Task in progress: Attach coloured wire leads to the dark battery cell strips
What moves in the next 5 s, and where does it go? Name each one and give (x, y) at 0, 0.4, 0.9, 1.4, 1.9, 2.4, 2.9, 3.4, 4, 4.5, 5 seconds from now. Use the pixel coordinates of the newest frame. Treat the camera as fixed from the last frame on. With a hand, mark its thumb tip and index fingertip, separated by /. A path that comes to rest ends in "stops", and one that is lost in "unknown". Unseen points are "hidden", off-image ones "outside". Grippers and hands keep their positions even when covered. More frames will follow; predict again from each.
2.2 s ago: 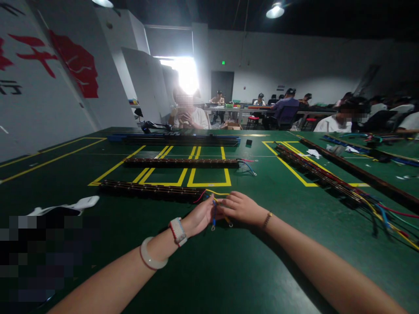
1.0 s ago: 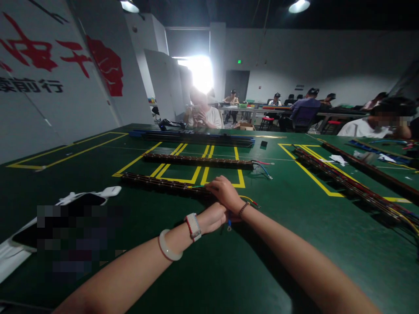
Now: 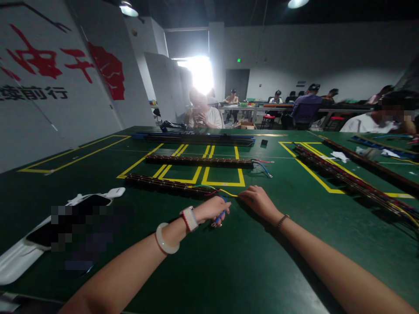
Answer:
left hand: (232, 203)/(228, 213) (232, 204)/(225, 215) (230, 209)/(227, 212) (234, 208)/(229, 212) (235, 200)/(238, 207) (232, 200)/(232, 203) (235, 203)/(236, 205) (235, 203)/(241, 203) (227, 192)/(237, 198) (234, 199)/(240, 203) (232, 198)/(238, 207)
right hand: (240, 198)/(238, 197) (240, 198)/(238, 196) (225, 212)/(228, 197) (228, 215)/(234, 208) (236, 202)/(236, 204) (232, 211)/(229, 207) (230, 201)/(226, 193) (211, 195)/(209, 193) (239, 204)/(226, 196) (243, 207)/(243, 207) (241, 188)/(245, 189)

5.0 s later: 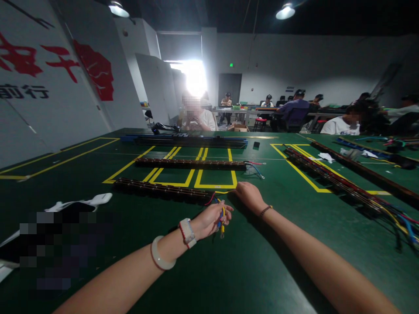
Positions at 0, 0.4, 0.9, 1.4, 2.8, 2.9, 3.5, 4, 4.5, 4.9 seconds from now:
left hand: (225, 200)/(231, 209) (224, 200)/(234, 205) (225, 204)/(235, 204) (230, 212)/(237, 209) (224, 209)/(216, 219) (224, 210)/(216, 220) (204, 193)/(205, 193) (229, 209)/(229, 205) (229, 212)/(223, 218) (232, 206)/(232, 214)
right hand: (234, 190)/(238, 191) (235, 199)/(232, 194) (231, 212)/(222, 209) (211, 186)/(208, 183) (236, 200)/(230, 199) (236, 200)/(230, 199) (236, 200)/(230, 199) (235, 200)/(231, 200) (228, 212)/(230, 203) (234, 206)/(232, 204)

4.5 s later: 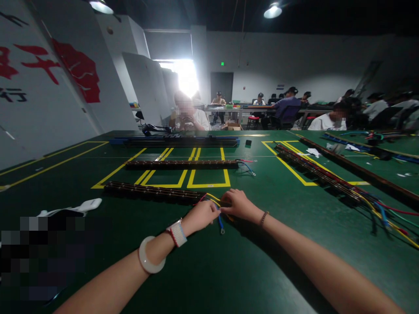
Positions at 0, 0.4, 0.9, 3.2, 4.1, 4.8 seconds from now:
left hand: (221, 210)/(216, 216) (223, 205)/(224, 212) (220, 200)/(224, 206) (224, 211)/(222, 215) (222, 205)/(227, 208) (219, 204)/(223, 206)
right hand: (221, 210)/(223, 202) (226, 204)/(224, 202) (222, 213)/(218, 209) (219, 205)/(215, 199) (222, 212)/(223, 207) (221, 213)/(222, 204)

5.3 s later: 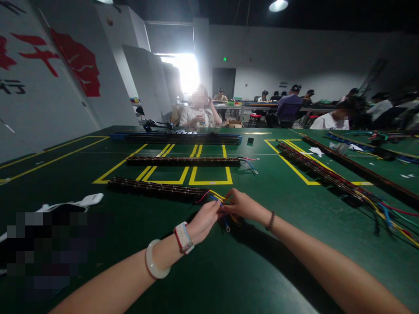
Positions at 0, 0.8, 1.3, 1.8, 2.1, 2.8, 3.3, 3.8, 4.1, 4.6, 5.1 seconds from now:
left hand: (222, 202)/(228, 204) (223, 198)/(226, 203) (223, 199)/(227, 205) (221, 198)/(223, 207) (220, 198)/(222, 207) (220, 198)/(226, 200) (225, 208)/(229, 203) (225, 208)/(230, 200) (225, 207)/(229, 204) (224, 203)/(229, 207) (217, 213)/(210, 221)
right hand: (222, 208)/(226, 199) (225, 212)/(220, 206) (226, 211)/(233, 213) (237, 192)/(242, 194) (232, 190)/(237, 192) (226, 211)/(218, 208) (214, 188)/(213, 186) (193, 190)/(193, 188) (219, 189)/(216, 184) (232, 197)/(232, 197) (231, 196)/(234, 198)

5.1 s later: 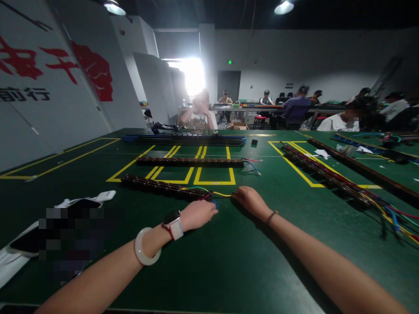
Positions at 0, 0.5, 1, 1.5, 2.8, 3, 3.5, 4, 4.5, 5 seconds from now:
dark battery cell strip with coloured wire leads: (167, 187) (167, 187) (163, 188) (161, 187) (164, 182) (168, 174) (170, 165) (173, 161) stops
left hand: (219, 211)/(213, 218) (216, 213)/(208, 215) (199, 195)/(195, 202) (191, 194)/(188, 202) (190, 191)/(191, 193) stops
right hand: (234, 196)/(236, 198) (234, 197)/(236, 198) (212, 201)/(215, 191) (210, 189)/(211, 188) (198, 184)/(208, 179) (198, 176)/(206, 172) (197, 167)/(204, 162) (207, 164)/(213, 155) (321, 183)/(331, 178) (323, 178)/(334, 175)

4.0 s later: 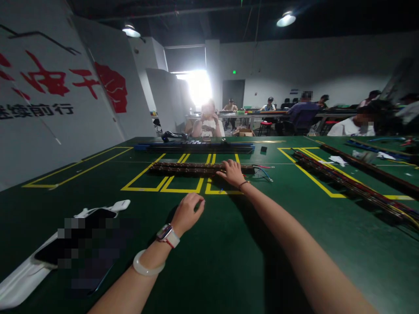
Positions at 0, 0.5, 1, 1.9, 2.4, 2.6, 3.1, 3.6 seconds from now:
dark battery cell strip with coloured wire leads: (335, 181) (342, 182) (340, 179) (337, 169) (229, 187) (200, 199) (178, 203) (194, 207)
left hand: (204, 203)/(205, 204) (207, 203)/(208, 202) (206, 203)/(207, 202) (207, 204)/(208, 203) (205, 203)/(208, 198) (203, 201)/(206, 194) (197, 197)/(200, 192) (227, 214)/(228, 223)
right hand: (219, 173)/(224, 164) (342, 193)/(353, 188) (343, 188)/(356, 185) (343, 176)/(356, 175) (249, 193)/(254, 188) (220, 202)/(224, 196) (202, 203)/(203, 192) (245, 211)/(243, 207)

